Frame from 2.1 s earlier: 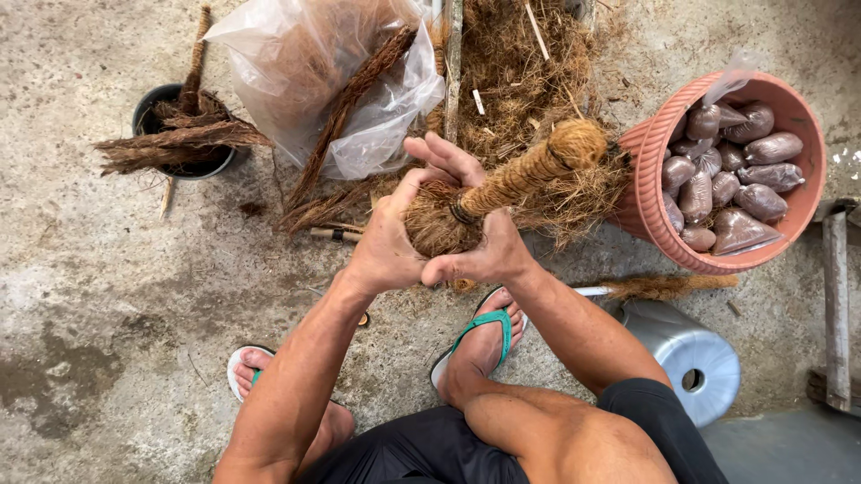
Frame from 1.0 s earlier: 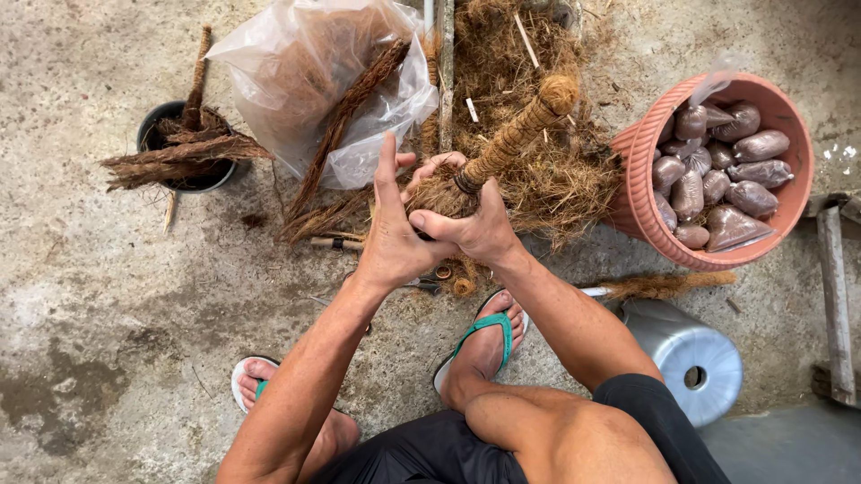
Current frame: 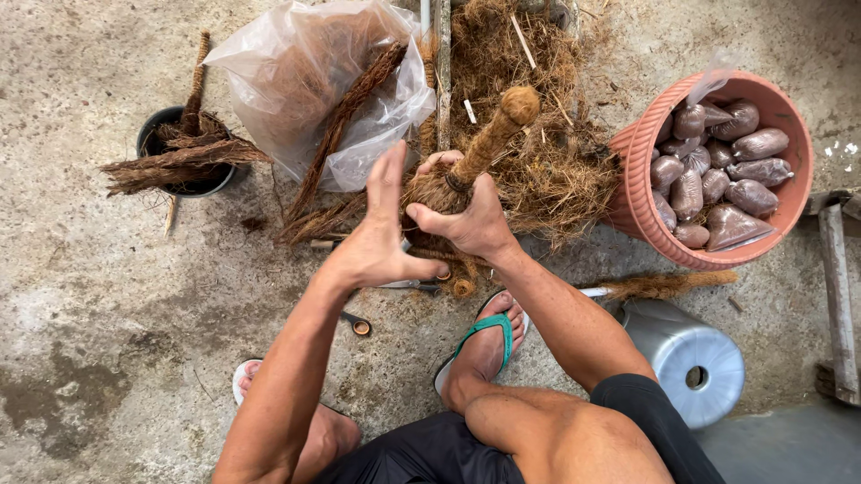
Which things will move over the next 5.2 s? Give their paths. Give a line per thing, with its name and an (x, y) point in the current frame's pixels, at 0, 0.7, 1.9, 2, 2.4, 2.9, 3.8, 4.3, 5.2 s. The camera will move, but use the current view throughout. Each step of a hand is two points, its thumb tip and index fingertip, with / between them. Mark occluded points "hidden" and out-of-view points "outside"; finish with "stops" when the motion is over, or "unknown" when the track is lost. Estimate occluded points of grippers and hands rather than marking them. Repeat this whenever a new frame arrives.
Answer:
coir-wrapped plant pole: (444, 192) (430, 215) (401, 203) (399, 204) (397, 207) (399, 208) (396, 192) stops
left hand: (440, 261)/(388, 135) (445, 246)/(432, 158) (421, 284)/(383, 147) (411, 285)/(386, 151) (417, 243)/(401, 166) (418, 242)/(408, 176) (417, 257)/(387, 162) (420, 246)/(392, 170) (422, 227)/(397, 170)
right hand: (415, 211)/(425, 172) (396, 239)/(430, 140) (368, 225)/(382, 153) (364, 228)/(383, 155) (355, 230)/(405, 146) (355, 234)/(407, 152) (355, 224)/(389, 134) (376, 216)/(385, 146) (396, 222)/(413, 161)

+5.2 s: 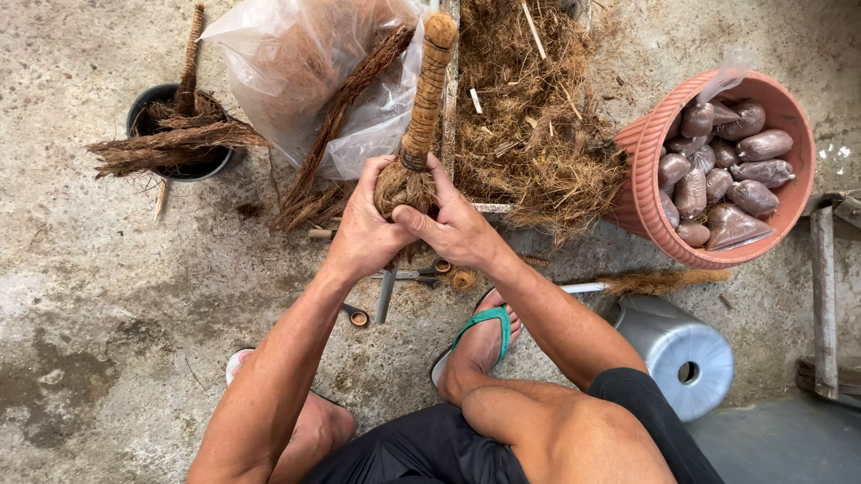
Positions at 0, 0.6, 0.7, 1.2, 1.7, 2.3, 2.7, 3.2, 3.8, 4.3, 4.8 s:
coir-wrapped plant pole: (408, 188) (426, 193) (428, 192) (421, 195) (422, 195) (419, 197) (416, 200) (417, 204) (423, 201) (423, 202) (401, 196)
left hand: (430, 222)/(405, 162) (420, 226)/(414, 165) (418, 226)/(412, 165) (417, 213)/(411, 170) (423, 211)/(411, 174) (449, 246)/(409, 173) (445, 241)/(411, 173) (437, 243)/(419, 176) (437, 250)/(421, 177) (436, 245)/(396, 143) (431, 232)/(398, 161)
right hand: (404, 216)/(421, 154) (425, 203)/(433, 162) (427, 202)/(435, 161) (469, 193)/(441, 155) (439, 199)/(427, 162) (427, 203)/(429, 165) (460, 211)/(443, 169) (457, 169)/(408, 165) (412, 217)/(407, 165) (409, 218)/(409, 175) (384, 217)/(398, 154)

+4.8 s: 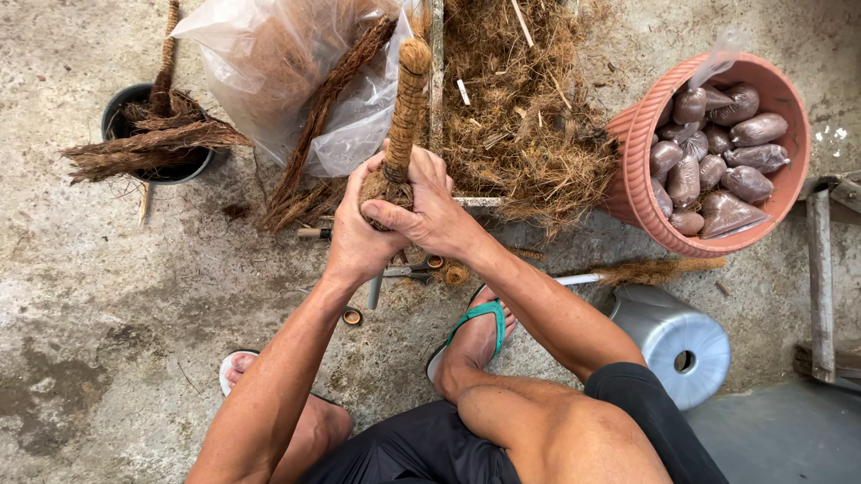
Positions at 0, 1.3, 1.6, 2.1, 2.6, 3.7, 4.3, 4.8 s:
coir-wrapped plant pole: (387, 191) (366, 172) (365, 172) (364, 167) (334, 154) (334, 156) (356, 162) (360, 167)
tuft of coconut fiber: hidden (469, 56) (507, 49) (506, 70) (510, 70) (506, 91) (411, 181) (383, 185)
left hand: (419, 227)/(384, 155) (399, 198)/(373, 158) (399, 196)/(370, 155) (395, 193)/(367, 153) (372, 178)/(337, 136) (372, 179)/(337, 137) (397, 182)/(353, 138) (397, 179)/(349, 137)
right hand: (369, 214)/(383, 148) (472, 72)/(472, 58) (522, 47)/(511, 28) (496, 74)/(493, 45) (514, 59)/(507, 39) (496, 90)/(494, 69) (423, 177)/(409, 158) (391, 191)/(379, 158)

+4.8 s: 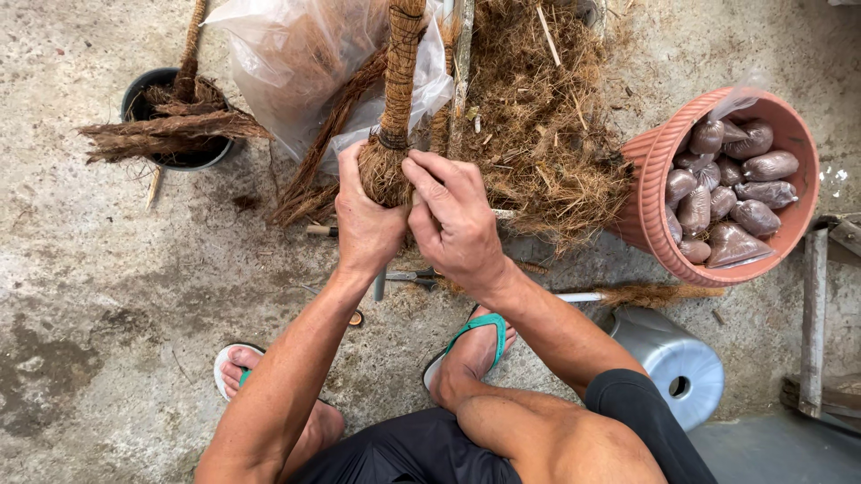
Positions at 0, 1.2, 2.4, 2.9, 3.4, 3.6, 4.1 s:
coir-wrapped plant pole: (386, 168) (376, 173) (412, 179) (410, 185) (403, 180) (409, 189) (423, 193)
left hand: (419, 182)/(376, 137) (412, 182)/(354, 141) (428, 249)/(383, 140) (440, 217)/(399, 154) (427, 202)/(398, 149) (433, 209)/(409, 159) (444, 229)/(414, 166)
right hand: (416, 195)/(409, 161) (422, 209)/(398, 176) (417, 210)/(415, 185) (421, 218)/(460, 173) (477, 198)/(494, 144) (481, 180)/(450, 119) (407, 211)/(401, 142)

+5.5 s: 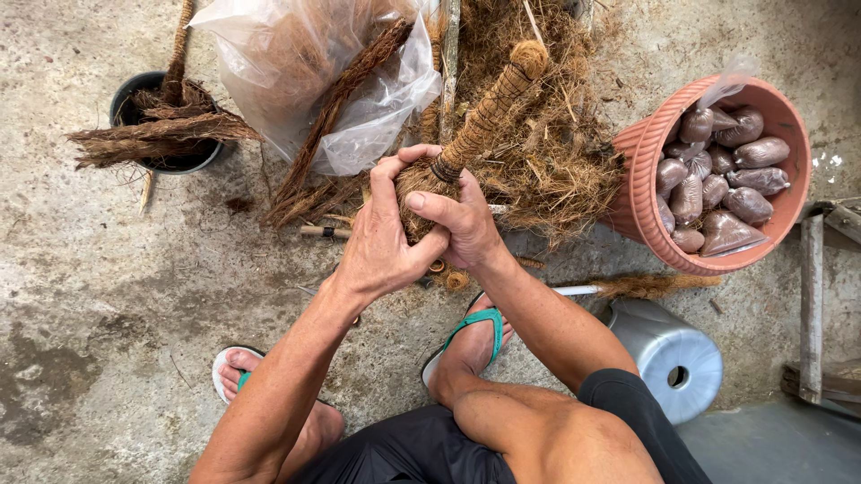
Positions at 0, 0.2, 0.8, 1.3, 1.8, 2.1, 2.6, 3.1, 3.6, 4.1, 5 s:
coir-wrapped plant pole: (428, 188) (427, 185) (440, 186) (437, 189) (435, 188) (426, 188) (410, 173) (384, 157) (235, 143) (211, 135) (341, 162)
tube spool of black thread: (327, 231) (327, 231) (327, 231) (327, 231) (327, 231) (327, 231) (327, 231) (322, 231) (318, 232) (388, 197) (464, 137)
left hand: (443, 223)/(413, 146) (449, 220)/(415, 145) (460, 250)/(407, 131) (474, 244)/(425, 155) (468, 229)/(429, 149) (457, 204)/(426, 159) (443, 192)/(421, 143) (417, 195)/(403, 132) (282, 171)/(260, 112) (254, 168)/(233, 97) (373, 195)/(382, 151)
right hand: (418, 198)/(406, 157) (422, 197)/(411, 156) (423, 191)/(424, 163) (413, 192)/(427, 177) (476, 184)/(433, 153) (493, 168)/(420, 147) (466, 154)/(431, 123) (476, 136)/(387, 102) (327, 240)/(322, 234) (379, 199)/(374, 184) (471, 148)/(456, 118)

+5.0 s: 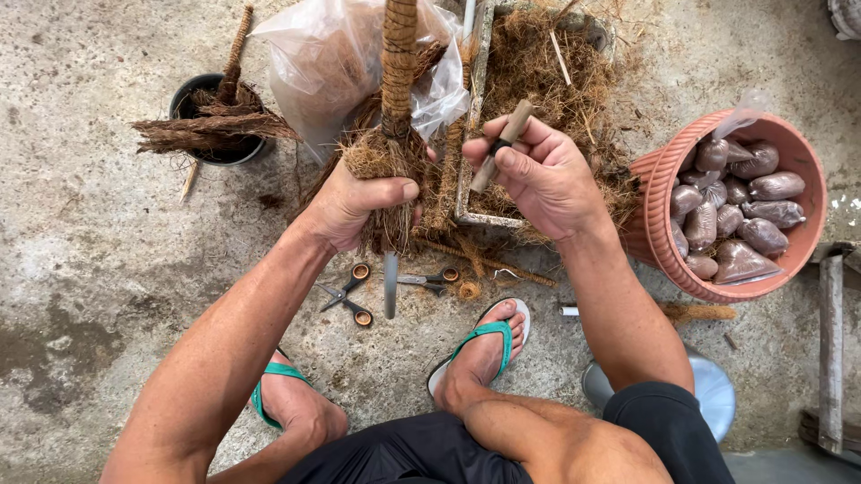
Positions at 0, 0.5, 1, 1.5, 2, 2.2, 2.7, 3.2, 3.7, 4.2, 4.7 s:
coir-wrapped plant pole: (387, 159) (414, 179) (407, 184) (389, 174) (398, 185) (410, 211) (435, 260) (430, 222) (418, 196) (404, 228) (447, 257)
tube spool of black thread: (500, 145) (492, 173) (509, 168) (512, 184) (455, 287) (466, 285) (523, 136) (498, 208) (445, 291) (494, 245) (533, 196)
left hand: (414, 190)/(424, 153) (434, 218)/(453, 163) (427, 220)/(439, 168) (409, 208)/(415, 162) (401, 221)/(389, 179) (389, 221)/(393, 199) (414, 270)/(432, 239) (435, 264)/(440, 193) (421, 231)/(410, 171) (420, 231)/(428, 218) (435, 255)/(454, 235)
right hand: (508, 154)/(495, 127) (491, 184)/(474, 162) (507, 164)/(487, 155) (505, 174)/(498, 185) (443, 300)/(458, 281) (446, 303)/(465, 280) (483, 169)/(517, 153) (470, 213)/(482, 235) (423, 289)/(447, 285) (468, 248)/(488, 240) (486, 208)/(523, 204)

